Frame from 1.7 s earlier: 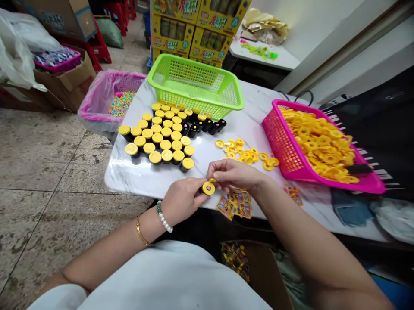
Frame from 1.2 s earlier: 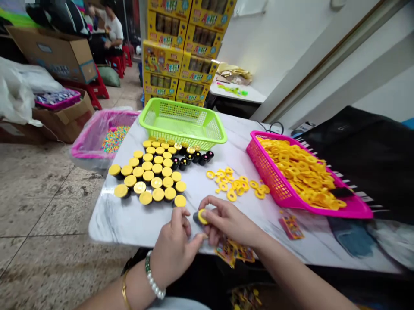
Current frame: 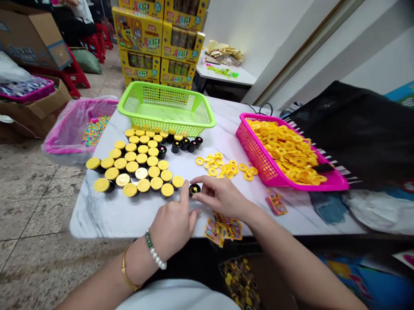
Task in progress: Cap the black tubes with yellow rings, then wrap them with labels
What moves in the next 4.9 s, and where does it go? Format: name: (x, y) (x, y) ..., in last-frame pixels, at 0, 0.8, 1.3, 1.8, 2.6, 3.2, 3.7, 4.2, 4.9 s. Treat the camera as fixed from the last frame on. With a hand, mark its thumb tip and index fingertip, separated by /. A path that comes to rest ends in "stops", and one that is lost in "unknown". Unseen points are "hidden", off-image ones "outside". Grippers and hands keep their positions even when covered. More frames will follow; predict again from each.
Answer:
black tube: (194, 189) (189, 208) (189, 209) (186, 210) (185, 213) (181, 212) (170, 203) stops
yellow ring cap: hidden (219, 182) (197, 212) (185, 210) (186, 211) (184, 211) (172, 197) stops
black tube: (162, 152) (162, 152) (162, 152) (162, 152) (162, 152) (162, 152) (162, 152) (173, 152) (194, 210)
left hand: (194, 210)/(185, 183) (191, 215)/(186, 205) (192, 217)/(189, 209) (192, 215)/(188, 212) (200, 218)/(196, 209) (194, 218)/(192, 208) (196, 225)/(195, 225) (194, 223)/(194, 215) (194, 217)/(194, 208)
right hand: (193, 195)/(190, 185) (215, 183)/(225, 182) (201, 201)/(210, 197) (188, 201)/(197, 201) (195, 203)/(200, 204) (184, 211)/(192, 204) (178, 166)/(181, 165) (177, 160)/(175, 153) (214, 175)/(206, 172)

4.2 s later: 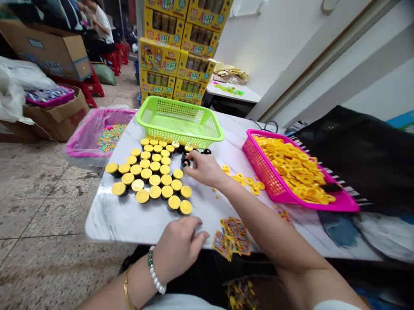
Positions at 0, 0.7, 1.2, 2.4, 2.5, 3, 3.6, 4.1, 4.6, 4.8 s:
black tube: (185, 162) (204, 220) (205, 222) (201, 225) (200, 226) (203, 224) (202, 225) (166, 212) stops
yellow ring cap: hidden hidden (224, 200) (206, 226) (206, 225) (208, 222) (206, 224) (168, 206) stops
black tube: (202, 159) (202, 159) (202, 159) (202, 159) (202, 159) (202, 159) (202, 159) (202, 159) (205, 189) (203, 218)
left hand: (203, 233)/(203, 226) (203, 227)/(203, 218) (206, 230)/(204, 216) (207, 221)/(205, 225) (212, 228)/(206, 218) (209, 230)/(208, 225) (204, 228)/(205, 224) (208, 229)/(210, 229) (207, 229)/(200, 204) (203, 228)/(204, 213)
right hand: (188, 169)/(186, 163) (223, 187)/(215, 183) (221, 195)/(219, 189) (204, 213)/(208, 217) (206, 214)/(208, 218) (204, 228)/(209, 219) (202, 224)/(206, 219) (197, 177)/(200, 178) (207, 191)/(204, 185) (207, 220)/(202, 212)

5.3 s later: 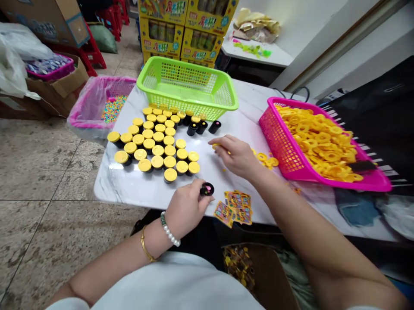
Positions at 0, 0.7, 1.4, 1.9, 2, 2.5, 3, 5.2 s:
black tube: (206, 189) (206, 192) (204, 190) (205, 188) (205, 191) (207, 192) (206, 192) (186, 178)
yellow ring cap: (216, 147) (211, 191) (212, 191) (213, 188) (213, 192) (213, 190) (212, 191) (190, 173)
left hand: (210, 198)/(208, 188) (209, 195)/(210, 194) (213, 189)/(211, 194) (209, 197)/(210, 190) (207, 197)/(208, 193) (209, 198)/(207, 191) (207, 198)/(209, 190) (132, 221)/(134, 226)
right hand: (216, 148)/(208, 147) (205, 188)/(204, 177) (205, 186)/(213, 187) (206, 183)/(214, 184) (203, 189)/(210, 185) (213, 176)/(214, 181) (209, 186)/(208, 187) (226, 161)/(229, 164)

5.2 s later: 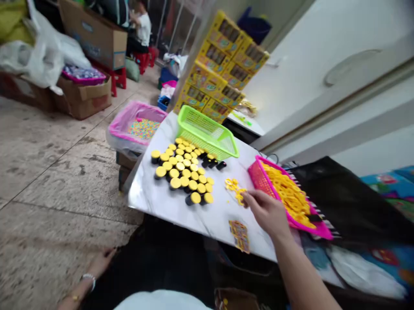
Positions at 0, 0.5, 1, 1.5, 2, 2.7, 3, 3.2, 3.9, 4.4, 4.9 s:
black tube: (212, 164) (213, 162) (215, 211) (210, 219) (211, 220) (213, 223) (214, 222) (216, 223) (213, 223) (214, 219) (214, 224)
yellow ring cap: hidden hidden hidden (251, 202) (235, 212) (223, 221) (223, 219) (226, 225) (220, 221) (221, 220) (222, 224)
left hand: (124, 240)/(125, 246) (187, 249)/(189, 254) (213, 226)/(217, 208) (215, 226)/(216, 217) (216, 226)/(214, 217) (218, 226)/(214, 223) (217, 229)/(213, 223) (216, 228)/(213, 223) (219, 229)/(217, 227) (226, 224)/(220, 215) (221, 225)/(219, 221)
right hand: (241, 194)/(240, 197) (217, 162)/(217, 160) (222, 219)/(219, 210) (247, 199)/(248, 201) (238, 211)/(232, 208) (225, 219)/(224, 218) (228, 213)/(227, 214) (227, 220)/(228, 220) (223, 216)/(224, 221) (224, 214)/(223, 220) (223, 221)/(226, 218)

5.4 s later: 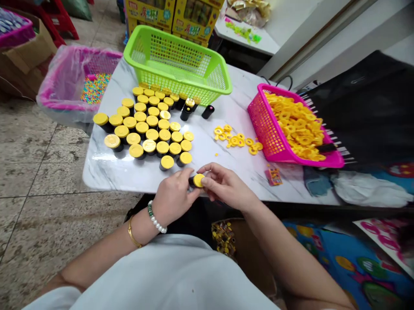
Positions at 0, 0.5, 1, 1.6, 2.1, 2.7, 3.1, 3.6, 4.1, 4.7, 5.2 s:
black tube: (192, 182) (195, 176) (197, 175) (187, 169) (187, 169) (186, 164) stops
yellow ring cap: (199, 180) (201, 171) (204, 171) (192, 164) (191, 163) (190, 158) stops
black tube: (186, 113) (186, 113) (186, 113) (186, 113) (184, 112) (208, 155) (204, 176) (201, 179) (199, 179) (198, 179) (200, 182)
yellow ring cap: hidden hidden hidden hidden hidden hidden hidden (249, 145) (205, 179) stops
left hand: (197, 186)/(195, 175) (195, 178)/(194, 165) (197, 182)/(206, 171) (187, 175)/(198, 164) (195, 176)/(200, 165) (198, 179)/(197, 169) (203, 178)/(201, 171) (201, 183)/(199, 176) (201, 183)/(196, 180) (203, 179)/(200, 185) (209, 186)/(206, 181)
right hand: (197, 176)/(198, 175) (216, 203)/(212, 190) (219, 199)/(219, 170) (209, 139)/(213, 134) (186, 115)/(194, 114) (203, 155)/(212, 145) (221, 159)/(216, 153) (239, 141)/(236, 138) (201, 172)/(207, 173) (200, 169)/(207, 172) (209, 164)/(211, 173)

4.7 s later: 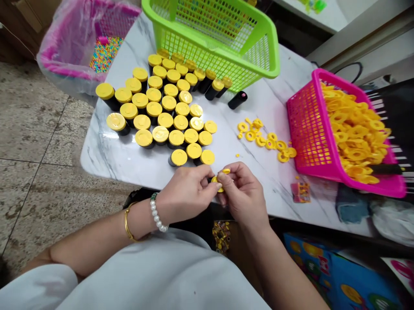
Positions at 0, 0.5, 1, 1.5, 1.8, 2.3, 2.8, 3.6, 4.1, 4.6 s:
black tube: (212, 183) (213, 185) (210, 185) (209, 186) (209, 181) (205, 178) (201, 163) stops
yellow ring cap: (219, 183) (221, 185) (217, 184) (217, 185) (216, 181) (213, 177) (209, 159) stops
black tube: (237, 100) (237, 100) (237, 100) (237, 100) (237, 100) (237, 100) (231, 122) (216, 178) (215, 179) (213, 182)
yellow ring cap: hidden hidden hidden hidden hidden hidden hidden hidden (246, 133) (223, 185)
left hand: (218, 184)/(212, 190) (223, 192)/(220, 184) (215, 192)/(212, 185) (216, 191)/(210, 185) (213, 190)/(209, 185) (209, 186)/(212, 170) (220, 205)/(215, 205) (215, 186)/(218, 176) (216, 188)/(216, 178) (219, 189)/(217, 182)
right hand: (217, 171)/(224, 175) (232, 168)/(228, 177) (217, 184)/(218, 179) (212, 191)/(214, 178) (219, 184)/(215, 178) (237, 131)/(237, 132) (227, 129)/(226, 121) (249, 130)/(234, 124) (242, 133)/(240, 127) (225, 182)/(233, 178)

